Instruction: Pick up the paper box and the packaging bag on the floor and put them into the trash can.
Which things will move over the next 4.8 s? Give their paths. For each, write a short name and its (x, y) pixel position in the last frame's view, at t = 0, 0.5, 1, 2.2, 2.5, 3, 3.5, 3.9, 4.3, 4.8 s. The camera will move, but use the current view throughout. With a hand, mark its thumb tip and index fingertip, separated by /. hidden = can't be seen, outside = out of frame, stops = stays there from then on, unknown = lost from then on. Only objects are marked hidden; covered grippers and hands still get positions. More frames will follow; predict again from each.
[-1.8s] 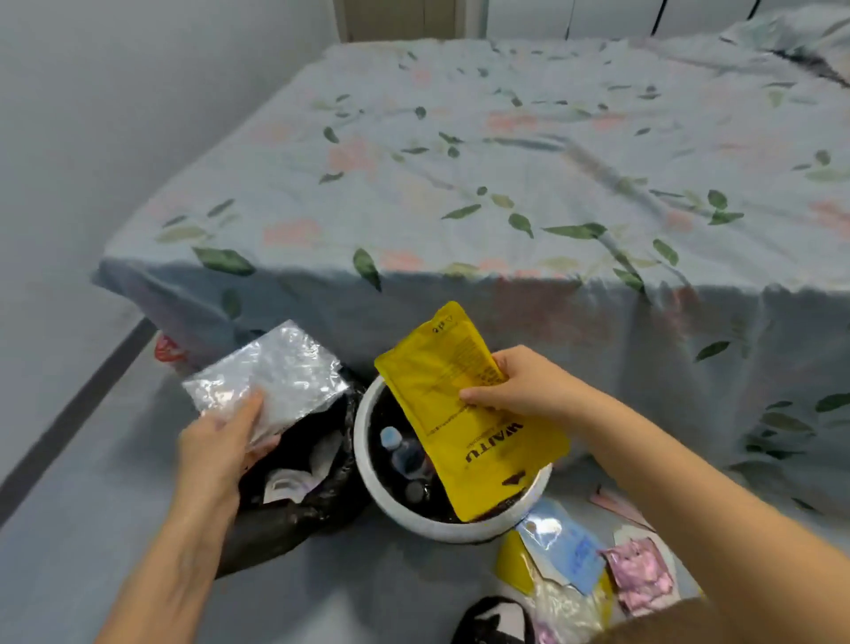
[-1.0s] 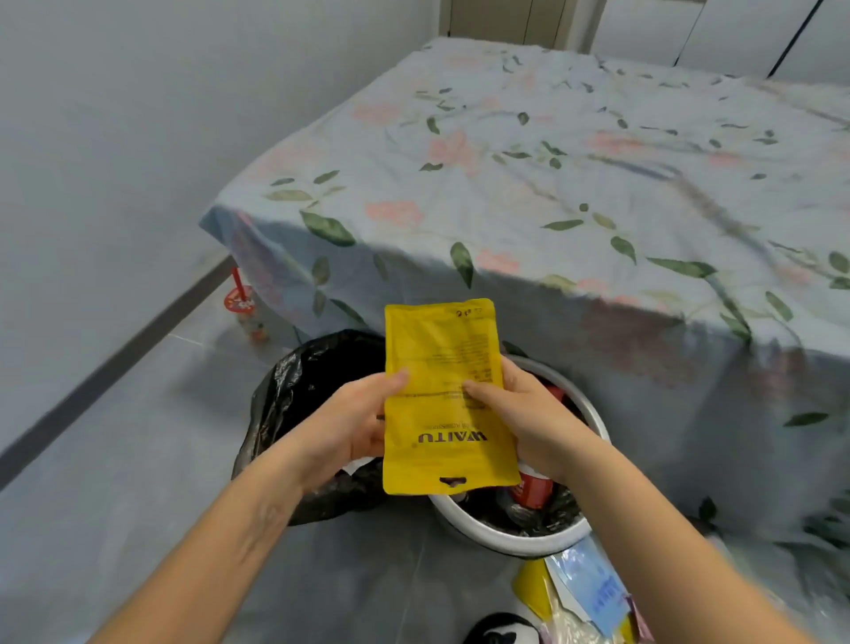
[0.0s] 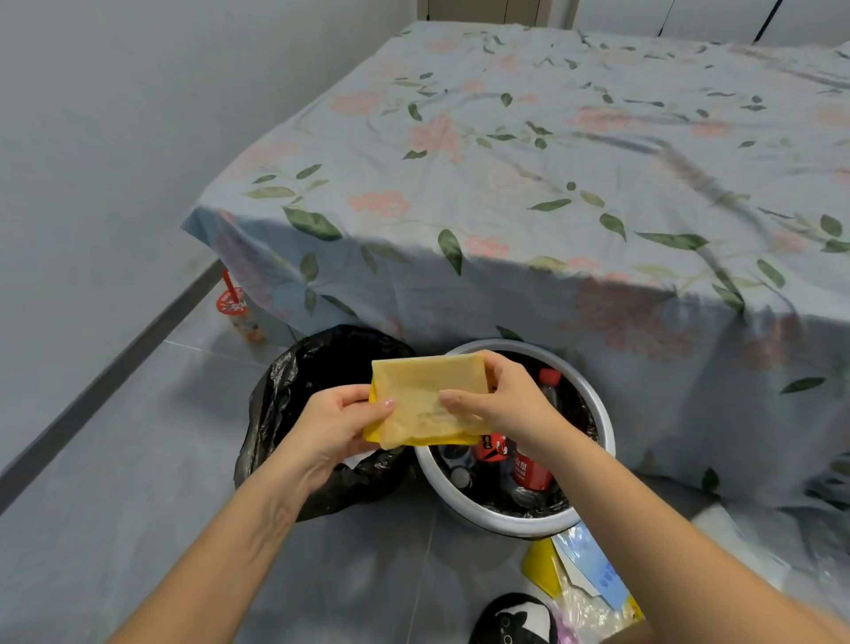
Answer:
yellow WAITU pouch: (428, 400) (360, 413) (367, 429) stops
blue snack pouch with white card: (591, 564) (591, 564) (591, 564) (584, 544) (619, 538) (644, 542) (609, 555) (611, 557) (609, 559) (621, 563)
yellow pouch bunched with clear wrappers: (571, 598) (571, 598) (571, 598) (571, 598) (571, 598) (594, 589) (616, 580) (613, 571) (613, 557) (658, 580)
left hand: (393, 403)/(394, 397) (334, 421)/(327, 423) (396, 371)/(394, 370) (590, 573)/(590, 567) (607, 555)/(578, 538) (632, 547)/(623, 533) (597, 556)/(587, 556) (594, 561)/(585, 557) (598, 566)/(576, 561) (594, 571)/(585, 564)
right hand: (437, 397)/(449, 372) (496, 438)/(494, 443) (510, 442)/(512, 448) (602, 555)/(614, 544) (626, 547)/(627, 551) (663, 553)/(650, 561) (615, 614)/(635, 580) (626, 597)/(621, 596) (617, 604)/(628, 614) (669, 614)/(713, 605)

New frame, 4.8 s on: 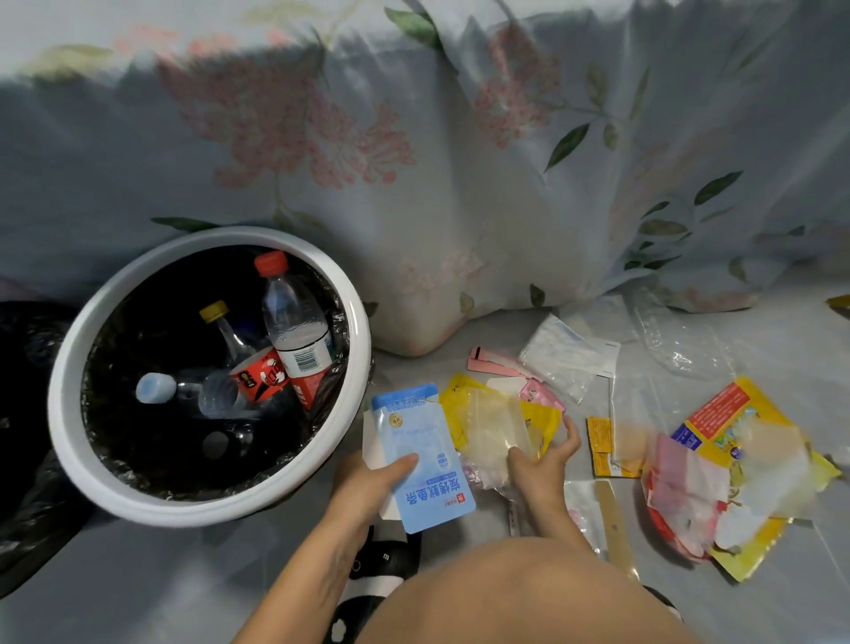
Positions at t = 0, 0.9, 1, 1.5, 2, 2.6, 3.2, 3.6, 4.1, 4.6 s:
blue snack pouch with white card: (420, 457) (465, 415) (336, 429) hidden outside hidden hidden hidden hidden hidden
yellow pouch bunched with clear wrappers: (498, 425) (590, 370) (575, 339) outside outside outside outside outside outside outside
left hand: (416, 463)/(410, 456) (464, 379)/(460, 358) (412, 359)/(405, 335) outside outside outside outside outside outside outside
right hand: (513, 452)/(552, 421) (586, 381)/(590, 379) (578, 353)/(580, 351) (78, 170)/(87, 167) outside/(20, 284) outside outside outside outside outside

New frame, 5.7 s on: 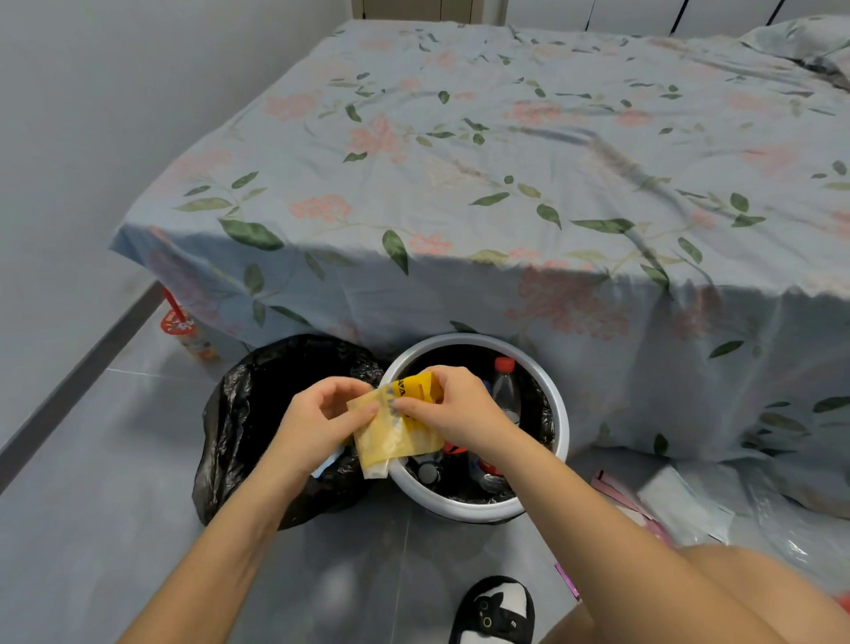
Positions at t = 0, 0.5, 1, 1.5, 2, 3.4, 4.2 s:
yellow pouch bunched with clear wrappers: (394, 422) (324, 407) (319, 454) (327, 422) stops
pink foil wrapper: (646, 556) (646, 556) (646, 556) (646, 556) (646, 556) (585, 535) (525, 541)
left hand: (374, 408)/(374, 391) (313, 411)/(308, 412) (296, 457)/(291, 447) (367, 379)/(366, 377) (634, 504)/(628, 497) (598, 531)/(590, 532) (527, 536)/(529, 537)
right hand: (389, 402)/(407, 401) (413, 418)/(426, 381) (449, 445)/(448, 434) (478, 438)/(480, 436) (670, 491)/(668, 494) (595, 539)/(592, 541) (563, 571)/(565, 569)

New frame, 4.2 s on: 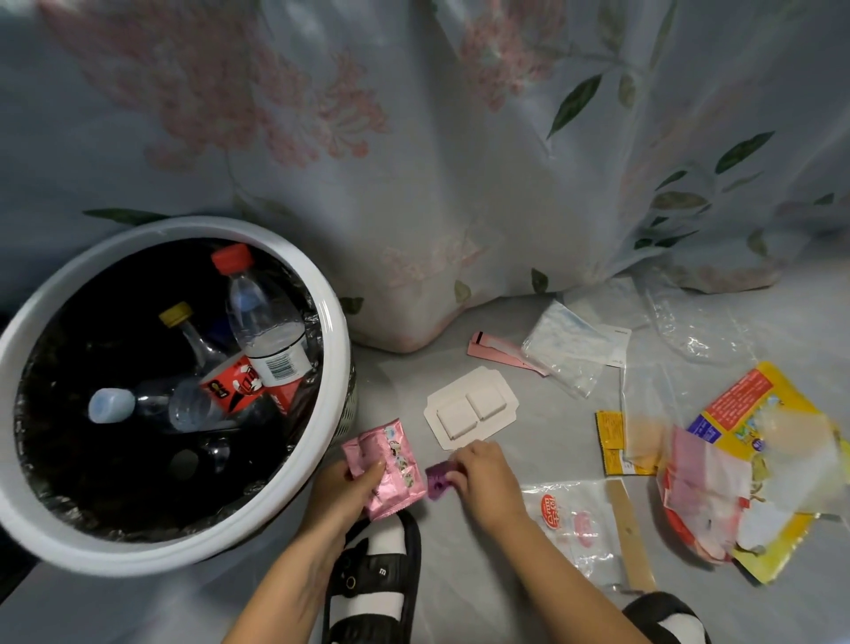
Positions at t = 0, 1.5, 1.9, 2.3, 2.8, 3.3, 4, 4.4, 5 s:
pink foil wrapper: (385, 469) (450, 431) (462, 433) outside outside outside stops
small purple candy wrapper: (440, 478) (463, 415) (469, 453) hidden outside hidden hidden hidden hidden
long pink wrapper strip: (505, 352) (496, 339) (490, 321) (275, 368) (81, 467) (40, 489) outside outside outside
left hand: (382, 465)/(386, 465) (462, 436)/(462, 430) (480, 442)/(479, 433) outside outside outside outside outside (473, 406)/(479, 400)
right hand: (446, 473)/(449, 469) (497, 342)/(502, 344) (478, 327)/(475, 349) (164, 342)/(256, 370) outside/(39, 483) outside/(12, 497) (144, 461)/(206, 483) (209, 415)/(236, 449) (543, 403)/(531, 395)

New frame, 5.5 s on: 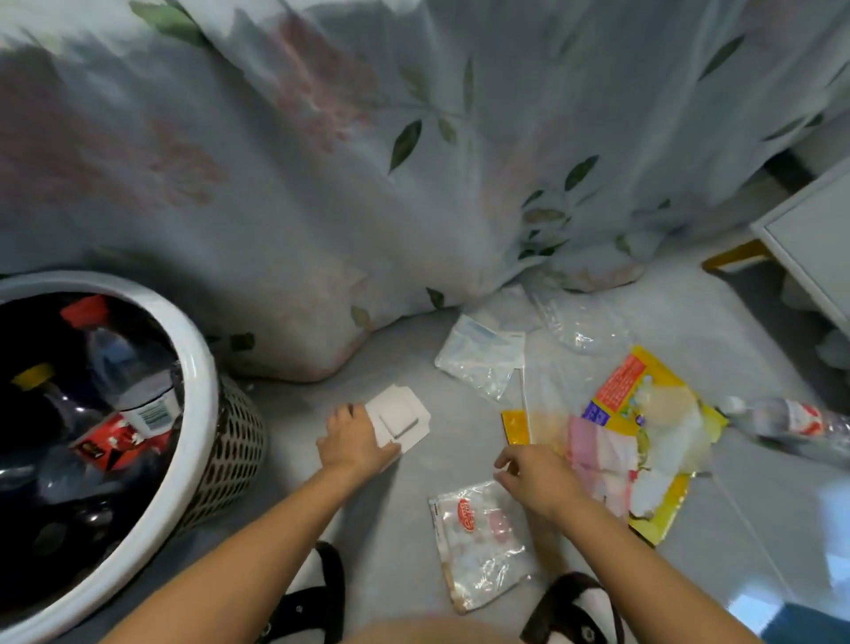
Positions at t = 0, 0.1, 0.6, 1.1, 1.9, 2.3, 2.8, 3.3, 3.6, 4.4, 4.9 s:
flat white paper box: (396, 418) (397, 419) (391, 431) (393, 423) outside outside outside outside outside hidden hidden
translucent pale blue packaging bag: (479, 355) (479, 355) (472, 349) (467, 368) outside outside outside outside outside outside outside
left hand: (401, 445)/(362, 410) (401, 442)/(366, 399) (411, 427)/(391, 423) (390, 418)/(396, 414) outside outside outside outside outside outside outside
right hand: (495, 469)/(494, 462) (495, 456)/(496, 452) (482, 352)/(491, 322) (468, 357)/(483, 358) (12, 422)/(8, 349) outside outside outside outside outside outside

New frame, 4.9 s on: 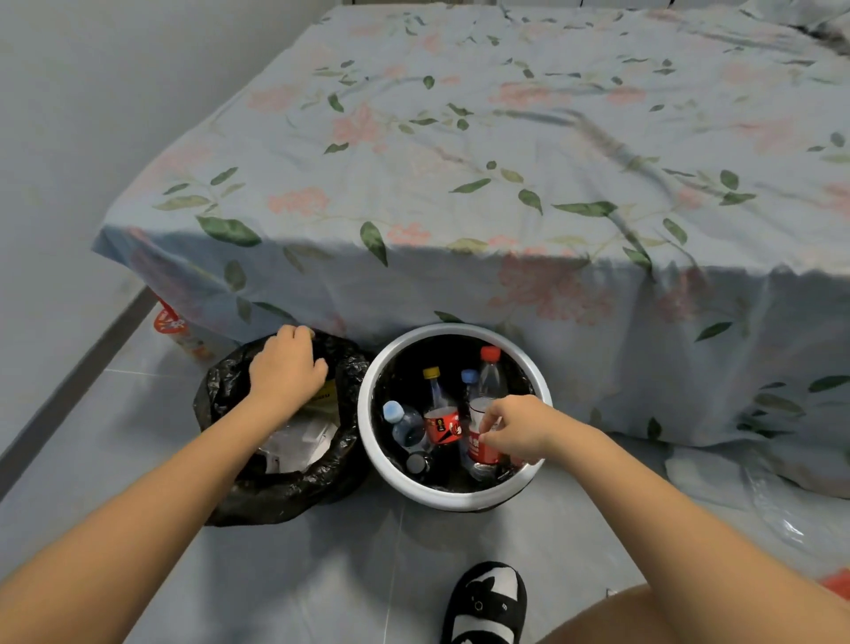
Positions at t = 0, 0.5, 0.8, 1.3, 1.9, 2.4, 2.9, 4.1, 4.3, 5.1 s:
white snack bag with tan edge and red logo: outside outside outside outside (659, 612) (657, 474) (495, 366) (297, 464) (297, 437) (343, 442)
left hand: (319, 357)/(305, 337) (633, 429)/(620, 422) (663, 525)/(654, 515) outside/(652, 600) (657, 613)/(640, 602) (659, 469)/(641, 461) (455, 368)/(474, 352) (276, 448)/(298, 444) (279, 438)/(289, 425) (358, 437)/(351, 425)
right hand: (486, 432)/(480, 435) (714, 469)/(711, 475) (788, 606)/(774, 591) (690, 643)/outside (672, 596)/(689, 600) (661, 486)/(645, 482) (506, 349)/(492, 354) (352, 434)/(308, 444) (346, 405)/(325, 383) (364, 423)/(370, 419)

